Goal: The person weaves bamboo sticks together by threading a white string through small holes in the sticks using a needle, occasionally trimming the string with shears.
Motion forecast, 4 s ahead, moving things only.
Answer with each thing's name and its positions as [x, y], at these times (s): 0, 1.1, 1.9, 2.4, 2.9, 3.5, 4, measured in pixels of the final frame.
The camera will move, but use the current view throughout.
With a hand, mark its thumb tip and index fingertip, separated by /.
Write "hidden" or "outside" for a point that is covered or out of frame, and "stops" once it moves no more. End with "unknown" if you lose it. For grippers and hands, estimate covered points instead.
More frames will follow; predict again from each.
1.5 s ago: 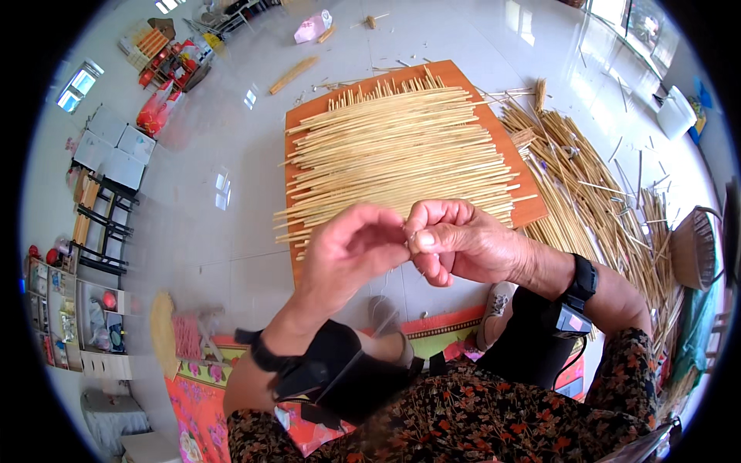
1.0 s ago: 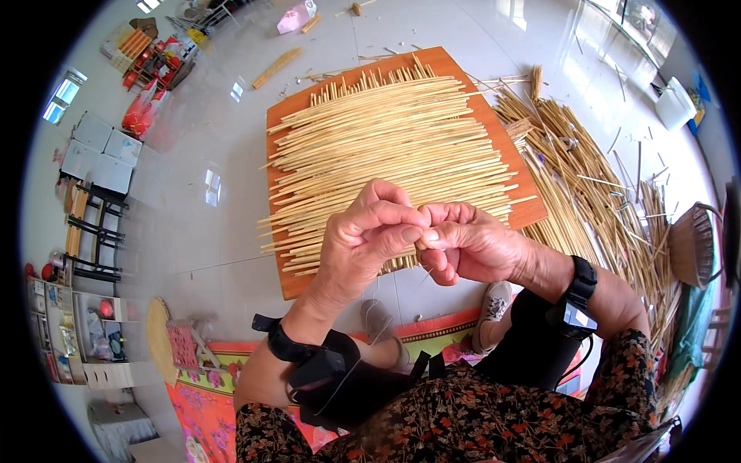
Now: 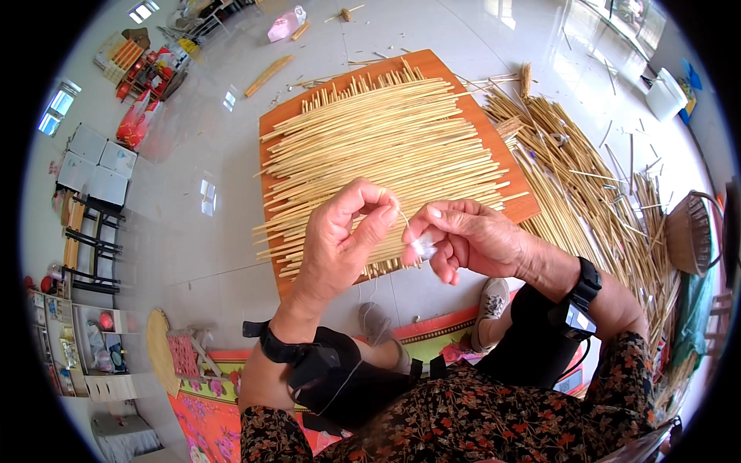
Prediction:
metal sewing needle: [403, 216] [403, 219] [369, 213] [377, 213] hidden hidden [439, 217]
white string: [394, 289] [393, 289] [408, 381] [426, 386] [451, 386] [421, 305] [432, 230]
left hand: [395, 214]/[391, 212] [402, 216]/[400, 214] [367, 184]/[371, 182] [379, 185]/[383, 182] [390, 177]/[394, 173] [428, 205]/[428, 180] [437, 220]/[434, 187]
right hand: [427, 221]/[410, 233] [435, 228]/[429, 231] [501, 424]/[480, 419] [509, 418]/[491, 408] [544, 419]/[520, 413] [476, 201]/[468, 210] [448, 198]/[442, 208]

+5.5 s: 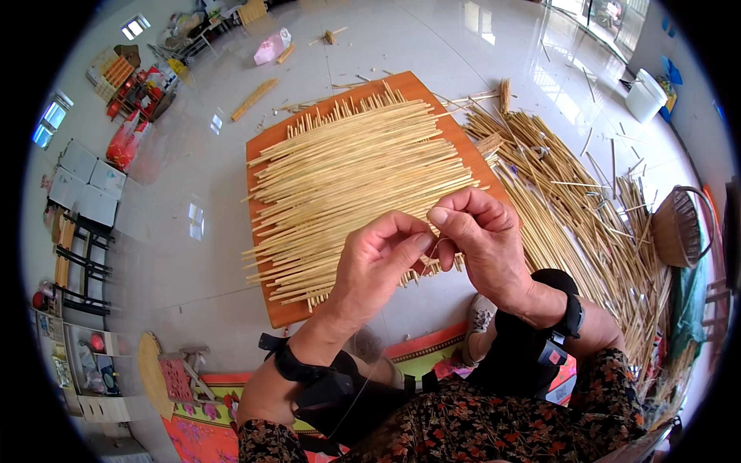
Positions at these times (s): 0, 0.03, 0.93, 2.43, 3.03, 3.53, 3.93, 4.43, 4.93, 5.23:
metal sewing needle: [431, 233] [431, 231] [423, 221] [420, 226] [415, 233] [414, 230] [417, 319] [453, 334] [484, 347] [488, 342]
white string: [434, 249] [434, 248] [426, 246] [423, 248] [414, 246] [414, 251] [403, 324] [425, 359] [410, 399] [420, 409]
left hand: [425, 237]/[431, 235] [423, 234]/[429, 233] [421, 232]/[427, 226] [420, 237]/[425, 233] [407, 233]/[411, 226] [403, 225]/[410, 220] [343, 218]/[350, 221] [377, 387]/[382, 394] [345, 428]/[353, 432] [346, 434]/[355, 437]
right hand: [440, 214]/[436, 222] [442, 212]/[438, 220] [438, 225]/[436, 234] [430, 226]/[428, 231] [425, 234]/[419, 244] [421, 241]/[418, 242] [433, 331]/[427, 324] [480, 314]/[477, 314] [490, 342]/[485, 343] [500, 349]/[491, 352]

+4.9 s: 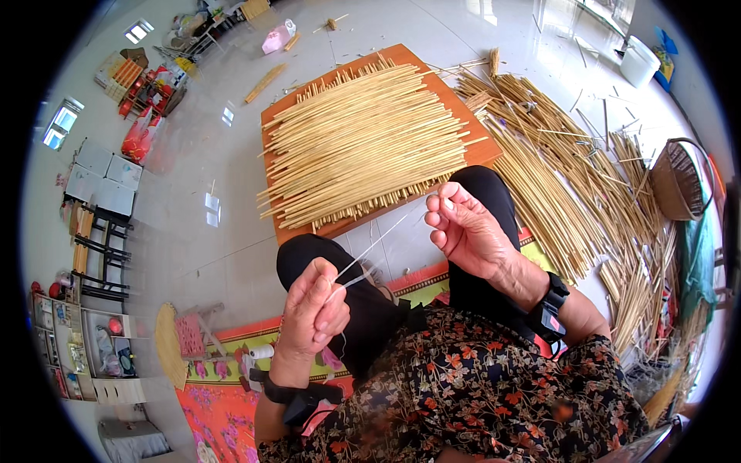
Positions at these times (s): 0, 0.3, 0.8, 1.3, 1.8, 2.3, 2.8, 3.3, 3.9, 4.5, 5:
metal sewing needle: [442, 201] [448, 201] [502, 196] [534, 180] [575, 159] [592, 142] [600, 142] [596, 147] [563, 172] [561, 194] hidden
white string: [377, 244] [389, 260] [413, 260] [399, 278] [416, 274] [416, 281] [402, 297] [393, 308] [454, 284] [465, 259] [448, 262]
left hand: [320, 276]/[327, 284] [321, 287]/[330, 293] [306, 303]/[312, 310] [302, 320]/[306, 322] [286, 332]/[289, 334] [274, 339]/[277, 339] [238, 363]/[240, 362] [213, 383]/[214, 386] [317, 303]/[314, 279] [337, 296]/[336, 300] [359, 296]/[360, 298]
right hand: [447, 196]/[442, 197] [460, 208]/[453, 212] [511, 188]/[505, 193] [542, 183]/[535, 183] [573, 164]/[569, 165] [592, 156]/[590, 159] [599, 148]/[597, 150] [593, 153]/[592, 153] [568, 163]/[566, 166] [561, 191]/[561, 195] [536, 267]/[541, 266]

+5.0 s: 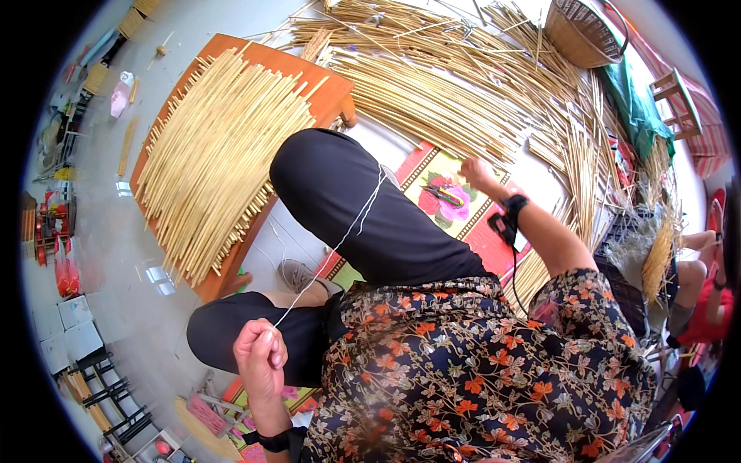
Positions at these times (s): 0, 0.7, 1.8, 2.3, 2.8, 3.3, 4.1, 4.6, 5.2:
metal sewing needle: hidden hidden hidden hidden hidden hidden [401, 183] [422, 135] [400, 32]
white string: [351, 229] [327, 250] [321, 241] [352, 248] [349, 243] [351, 228] [262, 264] [297, 247] [277, 175]
yellow-green thread shears: [443, 194] [464, 178] [325, 289] [426, 181] hidden hidden hidden hidden hidden
left hand: [268, 332]/[270, 334] [271, 329]/[276, 331] [298, 299]/[303, 305] [307, 336]/[310, 322] [293, 316]/[294, 303] [355, 254]/[334, 226] [171, 325]/[183, 336] [213, 336]/[223, 345] [216, 272]/[223, 285]
right hand: [458, 175]/[463, 171] [467, 185]/[469, 175] [326, 279]/[333, 303] [440, 156]/[410, 180] [435, 191]/[433, 188] [368, 214]/[369, 205] [406, 181]/[405, 188] [428, 140]/[427, 137] [423, 4]/[414, 18]

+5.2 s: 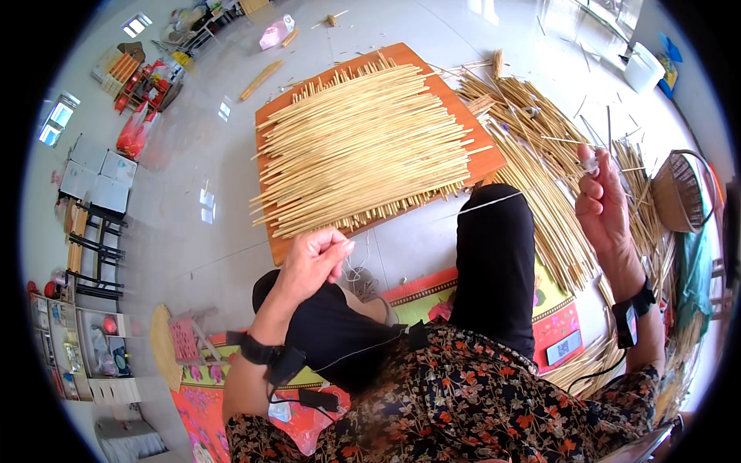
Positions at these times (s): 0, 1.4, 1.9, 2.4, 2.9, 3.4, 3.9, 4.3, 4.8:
metal sewing needle: [588, 163] [521, 219] [508, 202] [513, 205] hidden hidden hidden hidden hidden
white string: [475, 207] [466, 253] [473, 250] [481, 258] [469, 234] [432, 206] [441, 189] [467, 201] [469, 224]
left hand: [348, 243]/[345, 256] [359, 149]/[374, 158] [368, 152]/[382, 160] [378, 156]/[390, 162] [387, 149]/[402, 156] [402, 171]/[417, 159] [431, 190]/[442, 177] [466, 216]/[466, 222] [466, 214]/[466, 226]
right hand: [609, 154]/[599, 159] [522, 223]/[524, 225] [518, 218]/[518, 222] [517, 215]/[518, 217] [511, 202]/[504, 183] [441, 190]/[434, 202] [450, 190]/[444, 202] [480, 210]/[474, 199] [480, 222]/[489, 215]

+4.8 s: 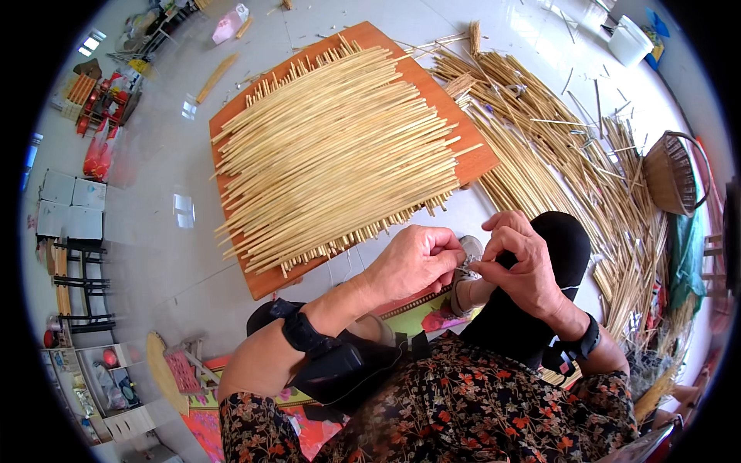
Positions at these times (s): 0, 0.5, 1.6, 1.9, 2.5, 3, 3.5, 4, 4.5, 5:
metal sewing needle: hidden hidden hidden hidden hidden [354, 107] [375, 133] [377, 128] [373, 131] [370, 136]
white string: [465, 267] [480, 290] [503, 287] [484, 273] [504, 198] [348, 108] [375, 137] [379, 133] [375, 133] [368, 137]
bunch of bamboo sticks: [306, 87] [306, 87] [306, 87] [297, 98] [292, 98] [309, 104] [325, 112] [336, 107] stops
left hand: [462, 257]/[462, 268] [457, 288]/[451, 297] [326, 136]/[319, 122] [332, 136]/[322, 119] [321, 126]/[313, 111] [335, 124]/[329, 92] [346, 147]/[346, 116] [368, 128]/[368, 121] [377, 133]/[368, 123] [374, 137]/[366, 134]
right hand: [479, 264]/[490, 258] [505, 298]/[512, 285] [345, 59]/[346, 58] [335, 60]/[336, 60] [333, 65]/[334, 64] [361, 108]/[363, 105] [380, 133]/[380, 130] [381, 126]/[380, 127] [376, 133]/[375, 131] [373, 141]/[374, 138]

